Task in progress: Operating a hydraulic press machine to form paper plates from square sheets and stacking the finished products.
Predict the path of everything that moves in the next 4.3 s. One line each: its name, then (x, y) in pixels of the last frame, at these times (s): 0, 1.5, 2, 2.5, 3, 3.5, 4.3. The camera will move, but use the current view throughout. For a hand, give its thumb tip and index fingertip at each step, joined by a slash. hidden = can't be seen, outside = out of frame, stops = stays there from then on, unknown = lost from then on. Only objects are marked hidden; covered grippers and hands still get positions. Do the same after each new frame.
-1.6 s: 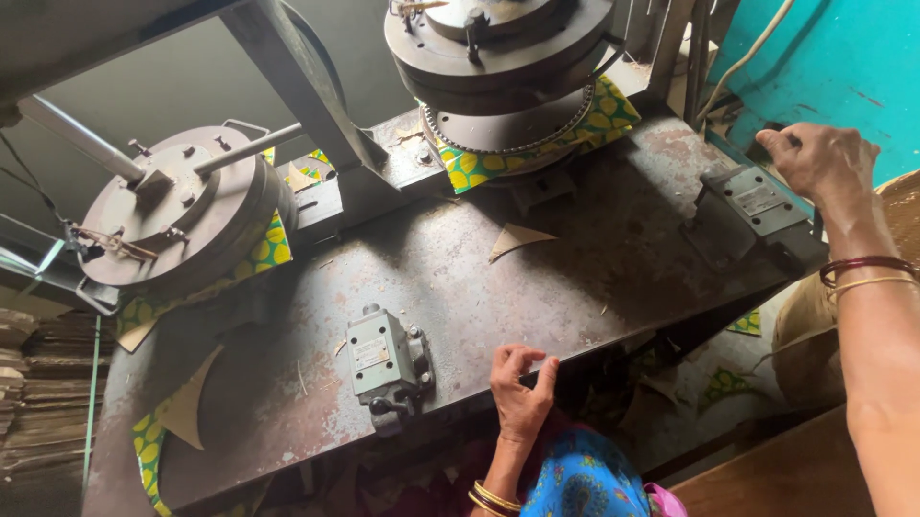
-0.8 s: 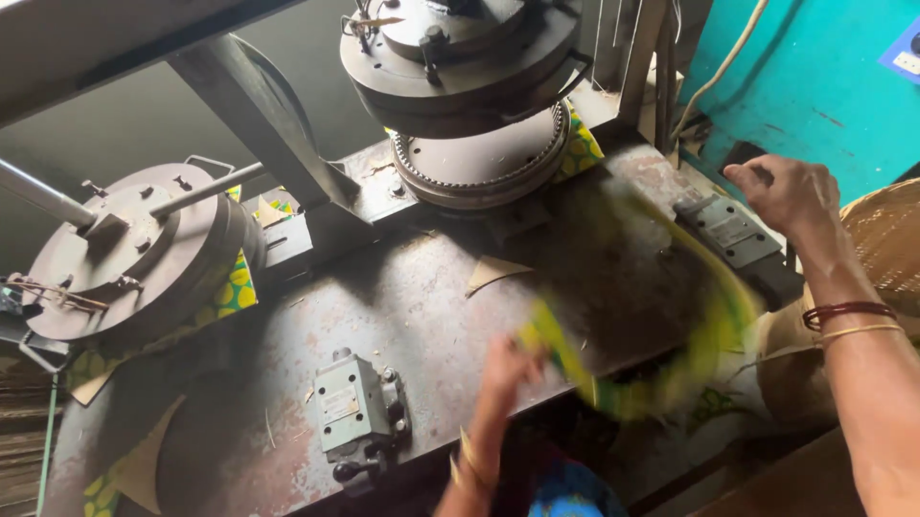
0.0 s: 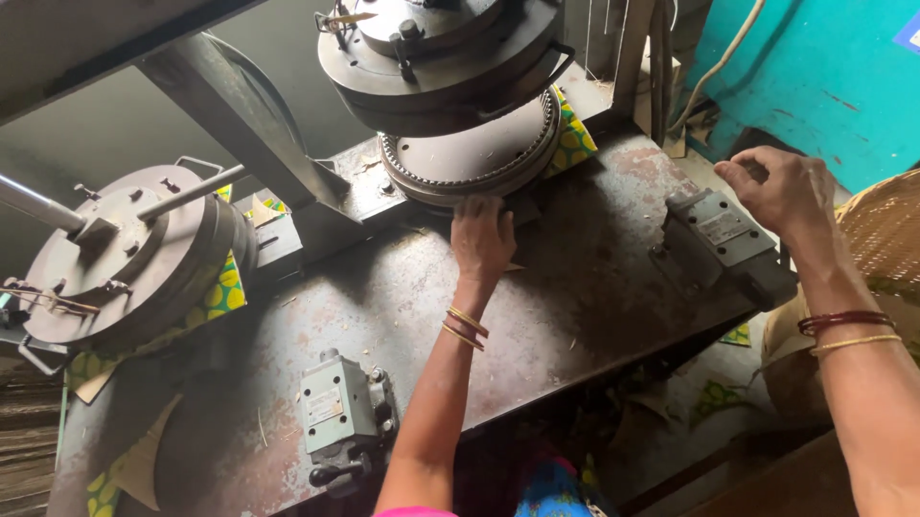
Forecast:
green and yellow paper plate: hidden hidden (477, 152) (484, 145) (641, 309) outside outside
black-handled valve lever: (752, 171) (747, 177) (752, 181) (743, 180) (791, 196) (800, 211) (817, 238)
left hand: (510, 216)/(498, 204) (479, 205)/(469, 187) (540, 310)/(537, 318) (555, 145)/(533, 121) (547, 416)/(564, 402) outside outside
right hand: (717, 165)/(733, 169) (716, 169)/(734, 175) (719, 175)/(738, 178) (711, 173)/(729, 169) (769, 176)/(770, 178) outside outside

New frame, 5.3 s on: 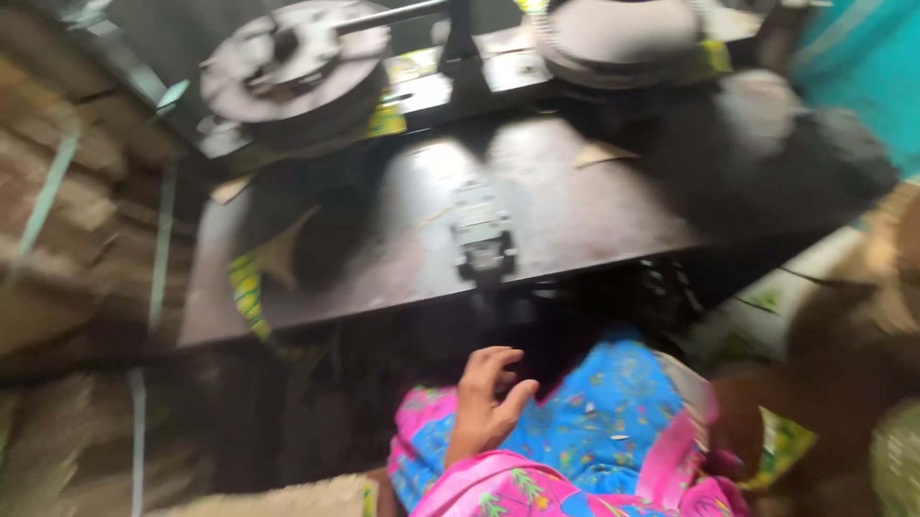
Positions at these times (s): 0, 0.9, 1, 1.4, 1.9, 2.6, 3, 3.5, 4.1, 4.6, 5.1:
square leaf-print paper sheet: (280, 503) outside outside outside (676, 214) (697, 157) (652, 52) (642, 46) stops
left hand: (534, 385)/(521, 355) outside outside outside (633, 304)/(614, 268) (608, 199)/(612, 196) (589, 103)/(571, 94) (573, 79)/(556, 69) (568, 79)/(551, 74) (564, 79)/(547, 77) (567, 75)/(534, 84)
right hand: (873, 275)/(882, 248) outside/(335, 507) outside/(351, 502) outside/(352, 511) (734, 281)/(724, 263) (725, 240)/(731, 242) (679, 79)/(690, 75) (714, 80)/(708, 86) (803, 116)/(794, 119) outside outside

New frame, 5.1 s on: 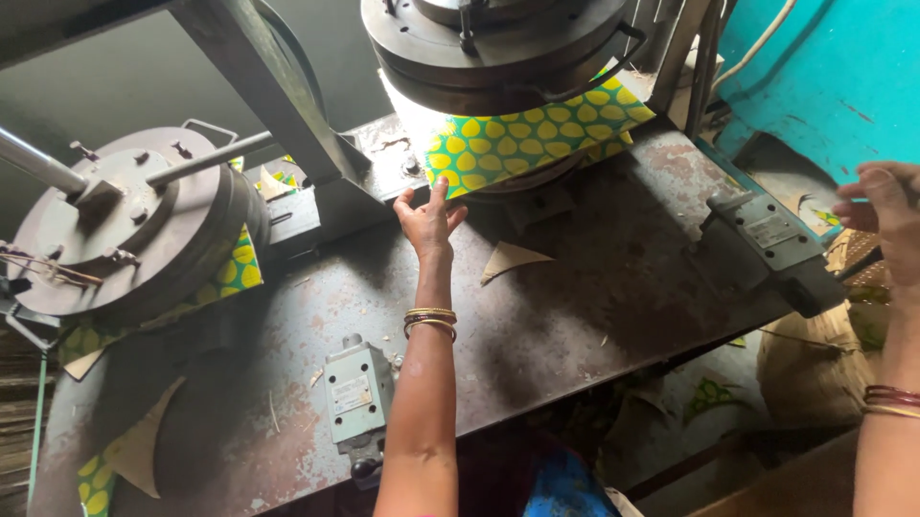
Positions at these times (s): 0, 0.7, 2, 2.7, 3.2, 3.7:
square leaf-print paper sheet: (520, 136) (496, 148) stops
black-handled valve lever: (860, 264) (860, 264) (870, 286) (869, 292) stops
right hand: (878, 178)/(869, 181) (820, 173)/(816, 175) outside/(900, 274) outside/(897, 284) outside/(905, 287) outside/(907, 286)

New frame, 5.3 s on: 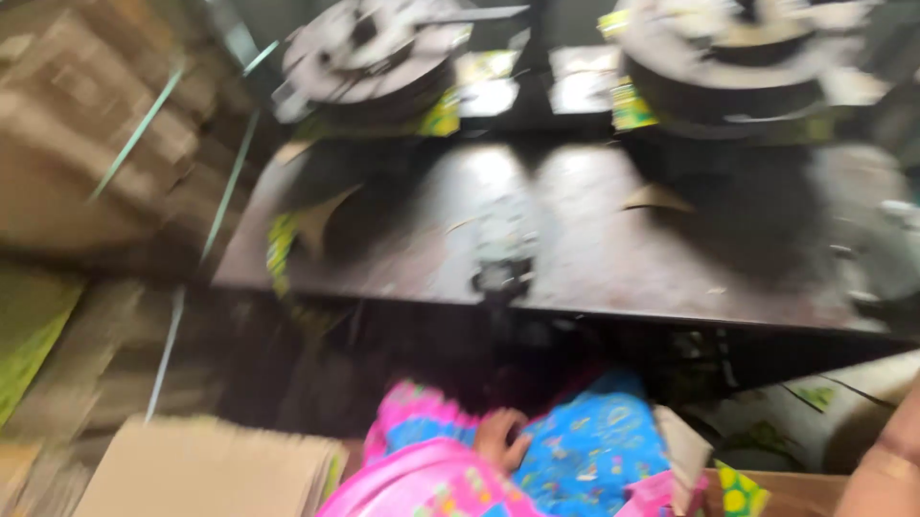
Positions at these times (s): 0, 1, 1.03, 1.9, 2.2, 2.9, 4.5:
green and yellow paper plate: hidden hidden hidden (347, 95) (347, 95) (347, 95) (597, 383)
green and yellow paper offcut: (436, 118) (436, 118) (436, 118) (436, 118) (412, 137) (301, 282) (313, 306)
black-handled valve lever: (492, 281) (525, 214) (526, 211) (524, 218) (523, 220) (524, 223) hidden
left hand: (526, 441)/(519, 426) (390, 303)/(388, 297) (390, 298)/(388, 291) (418, 148)/(428, 161) (427, 130)/(438, 144) (319, 271)/(286, 275) (438, 404)/(425, 348)
right hand: (859, 271)/(843, 264) (502, 193)/(508, 192) (502, 193)/(508, 192) (496, 195)/(500, 197) (494, 196)/(501, 200) (494, 201)/(503, 200) (733, 365)/(754, 316)

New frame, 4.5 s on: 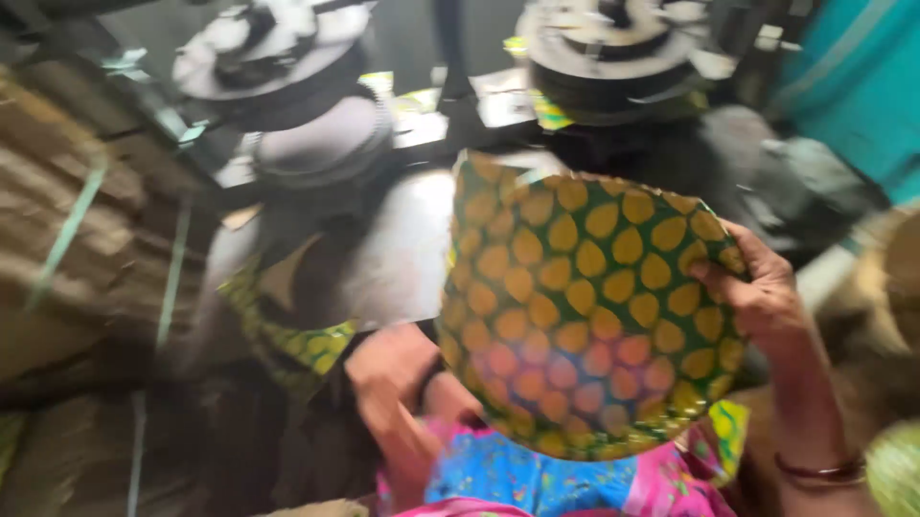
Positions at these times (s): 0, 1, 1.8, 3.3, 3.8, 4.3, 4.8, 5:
green and yellow paper plate: (592, 309) hidden outside hidden hidden hidden hidden hidden
left hand: (463, 363)/(438, 318) (627, 338)/(614, 316) (672, 373)/(667, 366) outside outside outside outside outside

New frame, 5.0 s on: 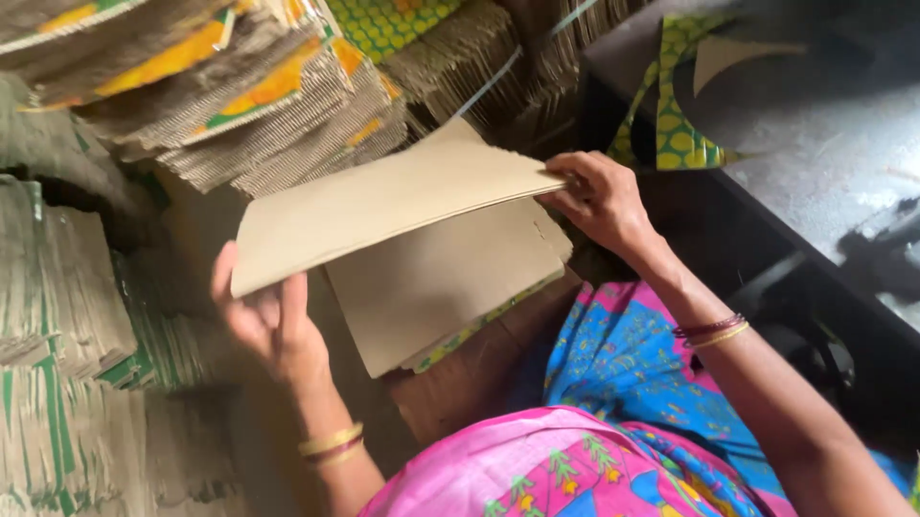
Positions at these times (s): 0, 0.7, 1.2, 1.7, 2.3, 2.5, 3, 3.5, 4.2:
square leaf-print paper sheet: (395, 208) (471, 193) (532, 215) outside outside outside outside outside outside
square leaf-print paper sheet: hidden (479, 283) (386, 254) (490, 155) hidden hidden hidden hidden hidden
left hand: (287, 278)/(237, 247) (376, 289)/(373, 280) (400, 240)/(402, 238) (740, 58)/(715, 48) outside outside outside outside outside
right hand: (544, 199)/(549, 161) (595, 242)/(599, 229) (689, 198)/(688, 198) outside outside outside outside outside outside

